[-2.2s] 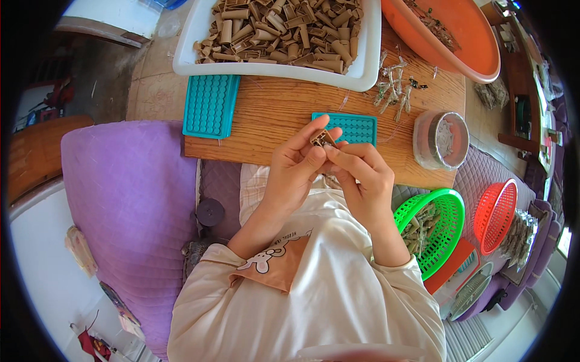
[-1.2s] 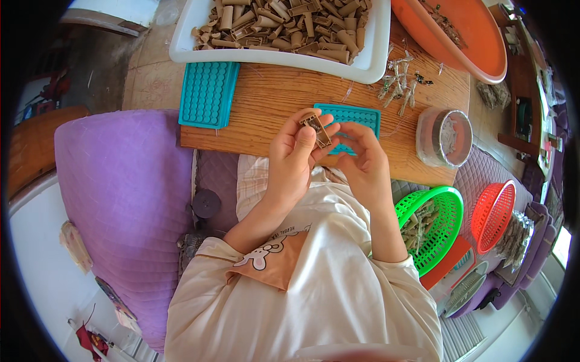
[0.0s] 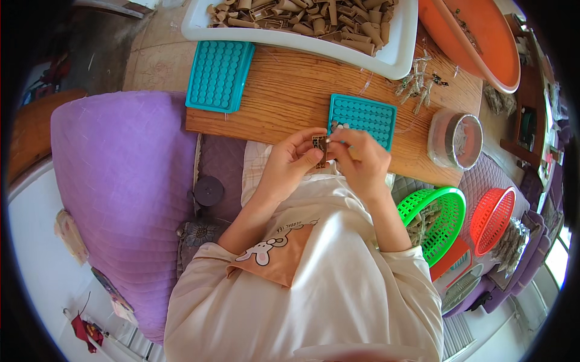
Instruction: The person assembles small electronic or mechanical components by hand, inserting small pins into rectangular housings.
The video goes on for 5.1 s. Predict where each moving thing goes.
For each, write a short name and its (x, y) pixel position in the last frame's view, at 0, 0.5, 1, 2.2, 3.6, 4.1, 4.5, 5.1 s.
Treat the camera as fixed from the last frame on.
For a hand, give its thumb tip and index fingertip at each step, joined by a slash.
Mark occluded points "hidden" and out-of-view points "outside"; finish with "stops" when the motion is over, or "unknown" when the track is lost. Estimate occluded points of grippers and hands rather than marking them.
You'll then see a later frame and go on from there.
brown plastic housing half: (320, 150) (316, 145) (317, 148) (319, 153) (341, 155) (337, 126) (321, 103) (344, 118)
brown plastic housing cover: hidden hidden hidden hidden hidden hidden (388, 40) (356, 120)
left hand: (319, 148)/(323, 131) (317, 139)/(325, 129) (315, 141)/(325, 131) (321, 152)/(329, 144) (340, 163)/(351, 152) (337, 126)/(346, 109) (308, 97)/(319, 76) (345, 127)/(347, 93)
right hand: (334, 143)/(339, 134) (328, 163)/(325, 156) (353, 128)/(354, 120) (346, 142)/(349, 132) (360, 91)/(359, 70) (336, 9)/(336, 8) (379, 53)/(369, 38) (348, 142)/(362, 119)

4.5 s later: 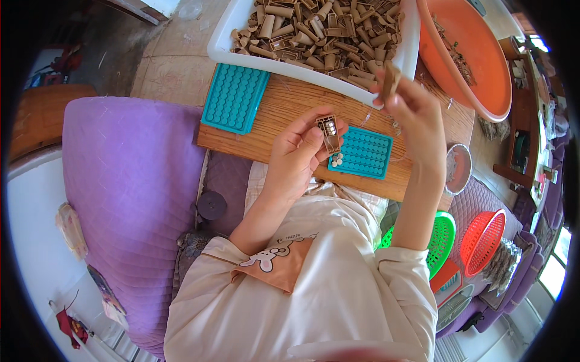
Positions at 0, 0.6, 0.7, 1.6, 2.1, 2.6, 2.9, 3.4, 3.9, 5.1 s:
brown plastic housing half: (329, 134) (348, 149) (351, 148) (351, 150) (327, 188) (324, 192) (360, 175) (390, 176) (390, 179) (459, 235)
brown plastic housing cover: (390, 81) (358, 151) (360, 150) (356, 150) (328, 188) (325, 193) (361, 176) (392, 176) (392, 180) (460, 235)
small clear plastic pin: hidden hidden hidden hidden hidden hidden (459, 164) (404, 169) (403, 171) hidden
left hand: (319, 129)/(328, 110) (349, 156)/(352, 127) (359, 163)/(356, 133) (361, 156)/(359, 145) (319, 160)/(338, 192) (320, 176)/(337, 189) (349, 160)/(365, 159) (386, 157)/(399, 166) (389, 162)/(397, 169) (429, 148)/(426, 138)
right hand: (382, 93)/(374, 78) (350, 169)/(363, 149) (348, 165)/(359, 152) (342, 161)/(342, 160) (458, 168)/(460, 159) (449, 162)/(450, 153) (462, 166)/(462, 164) (413, 174)/(415, 171) (410, 174)/(412, 170) (446, 235)/(452, 228)

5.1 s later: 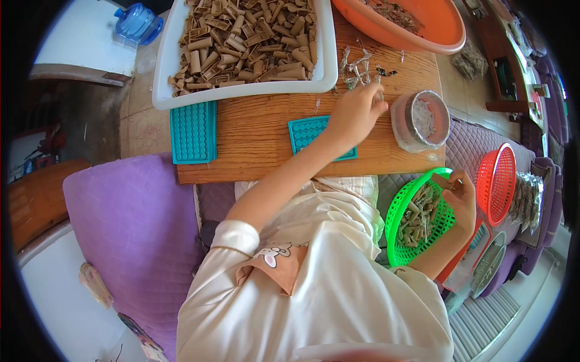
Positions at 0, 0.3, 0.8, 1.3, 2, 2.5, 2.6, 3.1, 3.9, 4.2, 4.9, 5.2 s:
small circuit board with wired LED: hidden hidden (395, 56) (399, 60) (348, 134) (335, 149) (335, 150) (349, 144) (381, 126) (378, 106) (332, 115) (315, 141)
brown plastic housing half: hidden hidden hidden hidden hidden hidden hidden hidden hidden (272, 43) (311, 126) (309, 136)
left hand: (385, 108)/(380, 100) (383, 60)/(377, 57) (398, 56)/(399, 46) (408, 67)/(409, 57) (352, 143)/(342, 135) (343, 159)/(326, 140) (343, 161)/(328, 141) (348, 149)/(339, 126) (277, 34)/(278, 31) (276, 44)/(275, 41) (311, 128)/(307, 104) (320, 148)/(311, 118)
right hand: (442, 191)/(447, 181) (432, 203)/(437, 192) (431, 171)/(434, 162) (446, 162)/(451, 154) (360, 137)/(361, 118) (352, 156)/(347, 139) (352, 158)/(346, 141) (355, 155)/(359, 141) (385, 135)/(388, 130) (378, 114)/(381, 109) (341, 121)/(346, 117) (324, 148)/(327, 146)

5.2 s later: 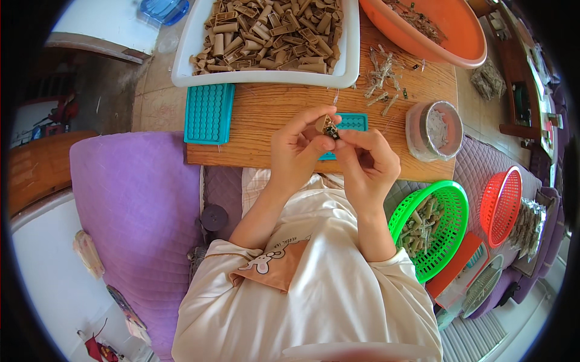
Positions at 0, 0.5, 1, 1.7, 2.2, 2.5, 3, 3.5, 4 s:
small circuit board with wired LED: (332, 132) (321, 126) (316, 124) (301, 142) (276, 141) (288, 150) (290, 163) (295, 166) (303, 174)
brown plastic housing half: (326, 126) (323, 126) (320, 127) (301, 143) (278, 144) (290, 153) (290, 167) (294, 170) (303, 181)
left hand: (336, 139)/(330, 109) (324, 133)/(325, 104) (307, 121)/(318, 103) (302, 145)/(304, 129) (275, 141)/(273, 126) (286, 149)/(287, 135) (290, 161)/(298, 152) (292, 167)/(299, 153) (303, 177)/(311, 167)
right hand: (340, 140)/(343, 139) (332, 150)/(331, 141) (338, 145)/(346, 126) (312, 147)/(311, 124) (322, 138)/(322, 125) (321, 145)/(315, 137) (314, 153)/(313, 144) (315, 158)/(314, 149) (312, 175)/(308, 171)

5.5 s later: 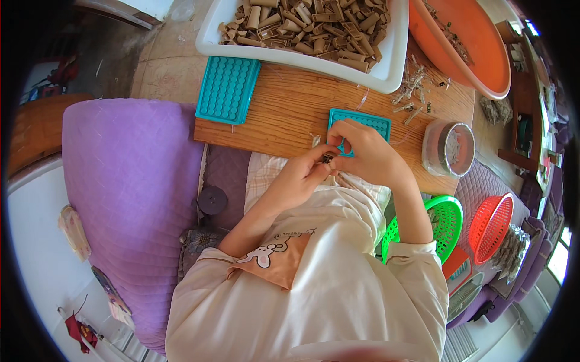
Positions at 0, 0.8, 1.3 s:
small circuit board with wired LED: (327, 158) (305, 146) (339, 117)
brown plastic housing half: (326, 160) (306, 152) (341, 124)
brown plastic housing cover: hidden (312, 10) (397, 92)
left hand: (327, 168)/(336, 154) (306, 146)/(316, 136) (331, 115)/(340, 99)
right hand: (338, 155)/(342, 140) (316, 17)/(331, 20) (395, 104)/(394, 87)

